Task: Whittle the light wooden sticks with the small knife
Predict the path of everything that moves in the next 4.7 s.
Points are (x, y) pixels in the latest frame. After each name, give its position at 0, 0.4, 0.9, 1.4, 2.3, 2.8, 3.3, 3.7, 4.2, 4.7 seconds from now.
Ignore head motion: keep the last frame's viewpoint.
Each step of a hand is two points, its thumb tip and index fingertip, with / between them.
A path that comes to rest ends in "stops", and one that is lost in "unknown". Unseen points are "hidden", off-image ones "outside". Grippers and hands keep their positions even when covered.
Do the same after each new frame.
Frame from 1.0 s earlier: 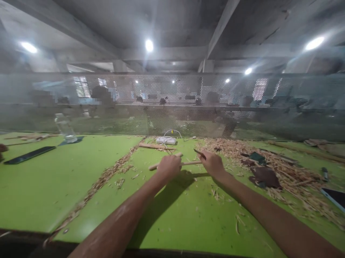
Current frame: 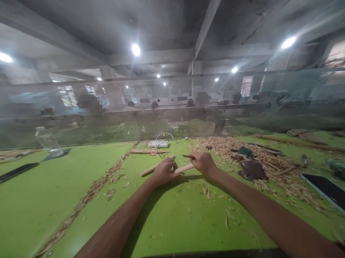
long light wooden stick: (182, 169) (185, 166) (177, 176) stops
left hand: (182, 171)/(176, 172) (171, 159)/(170, 166) (165, 160)/(166, 162) (165, 161)/(165, 160) (162, 156)/(163, 158) (163, 160)/(163, 163) (161, 160)/(162, 158) (161, 160)/(162, 159) (161, 159)/(163, 156) (160, 160)/(162, 159)
right hand: (191, 157)/(188, 158) (195, 156)/(192, 158) (197, 157)/(193, 156) (196, 163)/(194, 165) (196, 162)/(194, 162) (196, 163)/(194, 164) stops

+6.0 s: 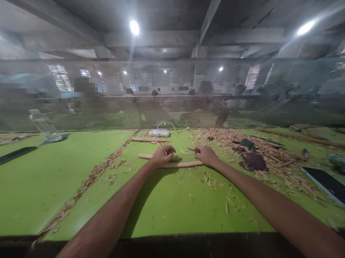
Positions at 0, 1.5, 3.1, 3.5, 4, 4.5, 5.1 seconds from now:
small knife: (196, 150) hidden (204, 146) (196, 140) (190, 144) (190, 146) (187, 146)
long light wooden stick: (182, 165) (183, 140) (186, 144) (178, 146) stops
left hand: (171, 154)/(174, 154) (177, 148)/(177, 152) (181, 152)/(177, 156) (181, 151)/(177, 157) (183, 151)/(179, 155) (180, 151)/(178, 155) (180, 151)/(177, 156)

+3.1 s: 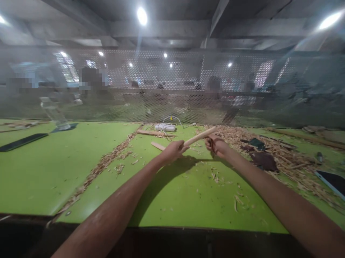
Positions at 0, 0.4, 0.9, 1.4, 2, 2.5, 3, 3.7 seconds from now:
small knife: (211, 143) (203, 136) (197, 140) (197, 142) (193, 142) stops
long light wooden stick: (194, 140) (185, 142) (186, 143) (185, 142) (185, 143) (185, 144) (190, 145) (187, 142)
right hand: (205, 131)/(205, 140) (199, 136)/(199, 142) (201, 141)/(195, 142) (196, 142)/(193, 145) (198, 145)/(192, 142) (199, 145)/(193, 143) unknown

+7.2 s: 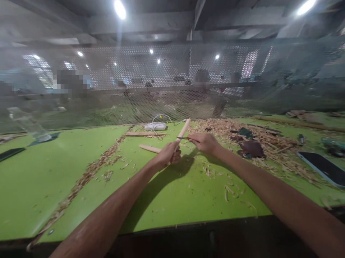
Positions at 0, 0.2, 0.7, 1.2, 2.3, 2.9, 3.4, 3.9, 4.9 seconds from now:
small knife: (188, 138) (188, 138) (190, 138) (208, 126) hidden (194, 135) (187, 140) (189, 137) (205, 129)
long light wooden stick: (180, 138) (180, 138) (180, 140) (182, 141) (182, 142) (179, 139) (178, 140) (179, 141) (172, 144)
left hand: (181, 139)/(176, 149) (182, 140)/(176, 148) (182, 142)/(177, 150) (183, 143)/(176, 154) (182, 146)/(178, 152) (180, 144)/(180, 150) (186, 155)/(180, 151) (185, 158)/(179, 154) (183, 144)/(180, 148)
right hand: (189, 139)/(184, 138) (190, 138)/(184, 138) (193, 136)/(188, 136) (204, 126)/(201, 125) unknown

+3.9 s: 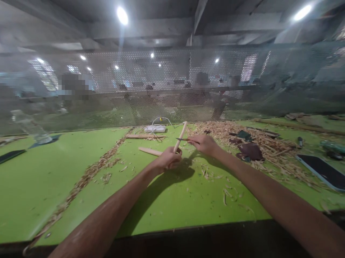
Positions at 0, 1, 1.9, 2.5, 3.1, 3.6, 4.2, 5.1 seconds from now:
small knife: (188, 140) (204, 131) (199, 133) (203, 130) (195, 136) (197, 149) (196, 150) (193, 152)
long light wooden stick: (178, 143) (170, 146) (178, 148) (179, 142) (184, 156) (181, 156) (183, 156) (186, 158)
left hand: (184, 160)/(177, 156) (182, 147)/(178, 150) (186, 154)/(181, 158) (180, 150)/(179, 149) (180, 155)/(183, 155) (181, 154)/(184, 156) (181, 154)/(183, 158) (178, 153)/(183, 156)
right hand: (187, 141)/(183, 141) (200, 132)/(197, 130) (198, 134)/(196, 138) (203, 132)/(198, 132) (193, 136)/(195, 142) (195, 150)/(201, 156) (194, 151)/(201, 157) unknown

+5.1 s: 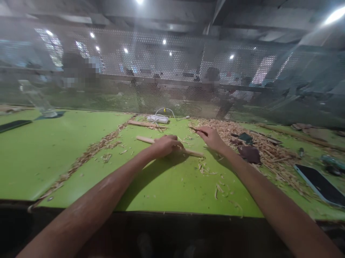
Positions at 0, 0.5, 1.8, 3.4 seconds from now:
long light wooden stick: (184, 152) (183, 165) (177, 170) (174, 170)
left hand: (177, 146)/(182, 149) (177, 157)/(180, 160) (171, 144)/(174, 148) (172, 145)/(173, 149)

